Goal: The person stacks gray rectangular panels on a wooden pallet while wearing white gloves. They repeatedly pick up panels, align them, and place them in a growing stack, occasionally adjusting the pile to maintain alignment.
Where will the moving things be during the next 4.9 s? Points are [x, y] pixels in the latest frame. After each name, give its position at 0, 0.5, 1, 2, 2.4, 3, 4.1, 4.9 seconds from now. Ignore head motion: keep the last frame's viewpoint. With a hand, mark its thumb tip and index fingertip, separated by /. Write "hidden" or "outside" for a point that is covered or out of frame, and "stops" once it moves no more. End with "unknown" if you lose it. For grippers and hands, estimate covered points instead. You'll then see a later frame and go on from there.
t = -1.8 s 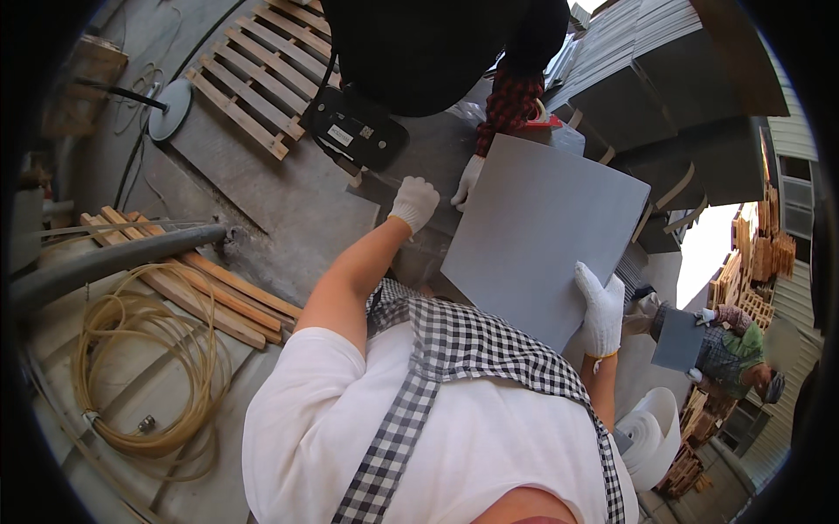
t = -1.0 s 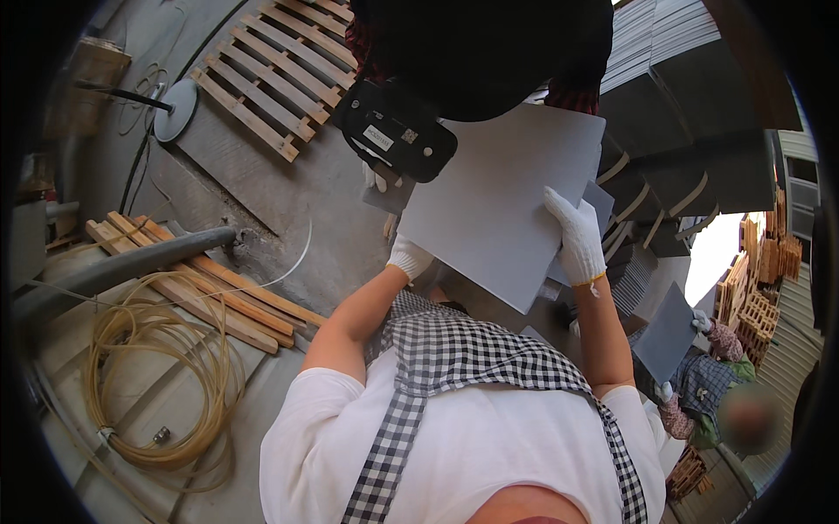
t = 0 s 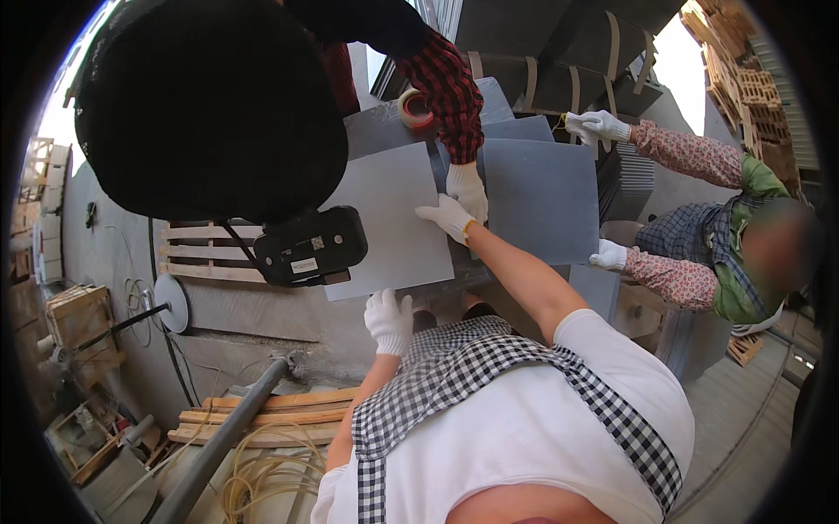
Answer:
gray square panel: [380, 223] [404, 236] [425, 231] [425, 231] hidden hidden hidden hidden
gray square panel: [541, 202] [541, 202] [536, 225] [451, 191] [359, 227] stops
gray square panel: [594, 286] [594, 286] [594, 286] [594, 286] [594, 286] [594, 286] [591, 294] [616, 302]
left hand: [412, 301]/[393, 288] [396, 296]/[373, 271] [447, 270]/[439, 266] [469, 266]/[455, 266] [468, 256]/[436, 248] [468, 309]/[452, 303] [519, 323]/[507, 322] [595, 290]/[587, 293]
right hand: [416, 211]/[423, 202] [419, 238]/[421, 226] [561, 247]/[567, 247] [559, 231]/[556, 227] [533, 229]/[546, 214] [579, 312]/[586, 313] [573, 305]/[576, 307] [619, 335]/[622, 322]

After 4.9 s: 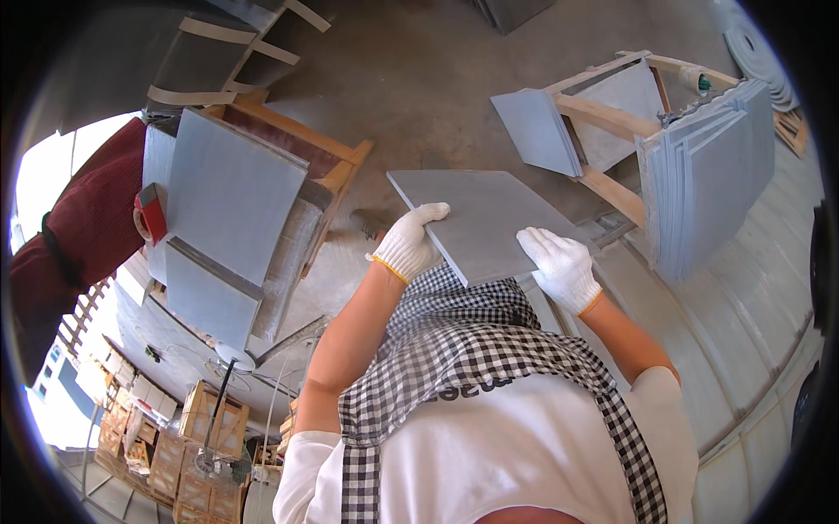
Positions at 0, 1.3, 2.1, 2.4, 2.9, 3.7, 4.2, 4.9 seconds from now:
gray square panel: [485, 223] [303, 226] [302, 220] [317, 216] [299, 215] [280, 256] [268, 273] [202, 332]
left hand: [446, 204]/[453, 200] [323, 296]/[332, 264] [287, 267]/[251, 269] [232, 204]/[198, 205] [402, 284]/[378, 245] [299, 306]/[280, 307] [294, 321]/[286, 302] [249, 397]/[217, 360]
right hand: [537, 259]/[530, 238] [340, 227]/[336, 203] [330, 181]/[330, 186] [333, 178]/[330, 185] [358, 153]/[333, 183] [274, 255]/[271, 229] [233, 301]/[237, 276] [180, 364]/[199, 333]

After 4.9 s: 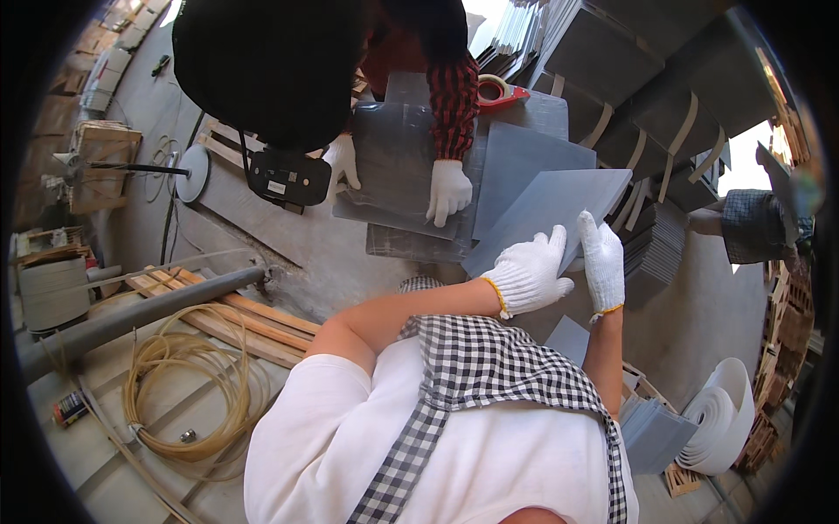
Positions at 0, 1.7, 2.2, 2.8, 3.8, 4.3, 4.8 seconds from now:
gray square panel: [551, 216] [537, 209] [459, 166] [411, 162] [425, 152] [415, 159] [409, 165]
left hand: [566, 288]/[549, 239] [426, 176]/[430, 171] [427, 231]/[420, 224] [429, 232]/[419, 218] [403, 232]/[385, 214] [351, 197]/[339, 204] [349, 206]/[338, 212]
right hand: [584, 216]/[578, 227] [599, 258]/[598, 232] [504, 182]/[493, 152] [447, 144]/[444, 145] [470, 180]/[473, 176] [457, 231]/[479, 217] [442, 243]/[462, 236]

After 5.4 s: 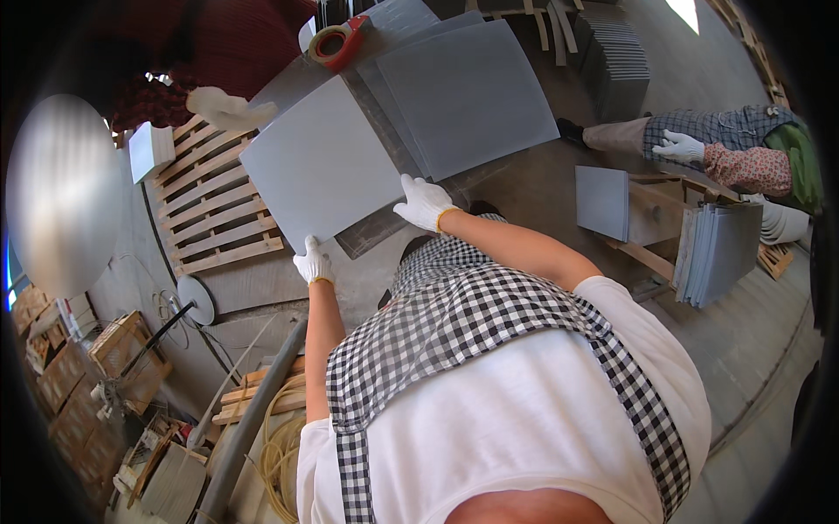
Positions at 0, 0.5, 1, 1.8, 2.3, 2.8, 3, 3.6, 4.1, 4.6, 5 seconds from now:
gray square panel: [468, 100] [468, 100] [468, 100] [468, 100] [461, 96] [464, 72] [466, 46] [381, 87] [396, 89] [389, 100] [436, 80]
left hand: [309, 238]/[306, 248] [380, 222]/[361, 233] [460, 170]/[426, 147] [448, 191]/[428, 180] [460, 160]/[437, 144] [472, 139]/[442, 129] [482, 128]/[459, 125] [433, 66]/[395, 70] [432, 61]/[413, 82] [417, 75]/[405, 85] [443, 73]/[437, 74]
right hand: [399, 208]/[409, 189] [516, 183]/[519, 189] [531, 115]/[547, 92] [421, 168]/[404, 138] [551, 96]/[544, 104] [544, 66]/[548, 73] [544, 35]/[553, 41] [461, 140]/[483, 121] [494, 97]/[486, 104] [452, 105]/[450, 98] [499, 73]/[485, 83]

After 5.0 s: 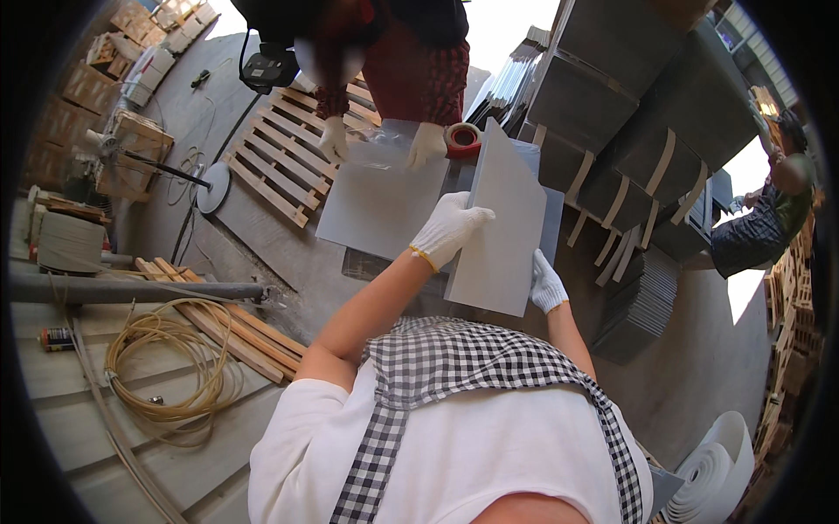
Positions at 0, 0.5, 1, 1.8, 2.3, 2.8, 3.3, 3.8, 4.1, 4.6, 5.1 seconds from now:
gray square panel: [498, 223] [528, 248] [501, 239] [410, 207] [399, 194] [399, 215] [392, 212] [394, 208] [378, 199] [371, 177] hidden
stack of gray panels: hidden hidden hidden hidden hidden hidden [387, 207] [387, 207] [374, 199] [358, 173] [385, 169]
left hand: [492, 214]/[491, 213] [474, 215]/[481, 214] [420, 202]/[430, 207] [363, 244]/[358, 226] [371, 257]/[361, 233] [365, 261]/[354, 244] [350, 241]/[325, 239] [337, 219]/[340, 224] [331, 217]/[335, 220] [346, 201]/[316, 198] [397, 186]/[369, 175]
right hand: [538, 250]/[525, 250] [593, 282]/[582, 275] [541, 266]/[542, 254] [411, 195]/[414, 198] [406, 184]/[412, 183] [421, 205]/[428, 206] [428, 219]/[447, 218] [393, 257]/[424, 235] [389, 268]/[414, 233] [374, 245]/[399, 219] [361, 224]/[402, 192]

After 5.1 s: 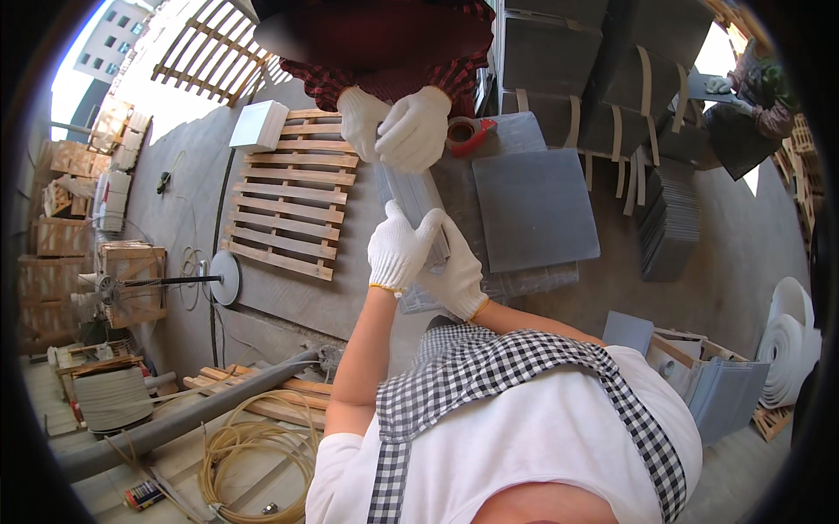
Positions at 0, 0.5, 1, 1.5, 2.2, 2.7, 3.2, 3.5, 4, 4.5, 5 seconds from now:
stack of gray panels: [413, 203] [430, 207] [436, 197] [428, 197] [428, 195] [420, 182] stops
left hand: [436, 216]/[398, 215] [431, 216]/[463, 198] [431, 225]/[457, 203] [432, 226]/[452, 210] [427, 227]/[450, 207] [426, 227]/[447, 209] [425, 230]/[446, 210] [426, 226]/[449, 205] stops
right hand: [414, 267]/[440, 219] [438, 257]/[470, 220] [502, 232]/[487, 222] [431, 249]/[489, 216] [420, 247]/[471, 213] [417, 254]/[477, 221] [421, 250]/[459, 224] [420, 250]/[460, 223] [421, 251]/[461, 222] [419, 257]/[479, 221] [422, 248]/[465, 220]

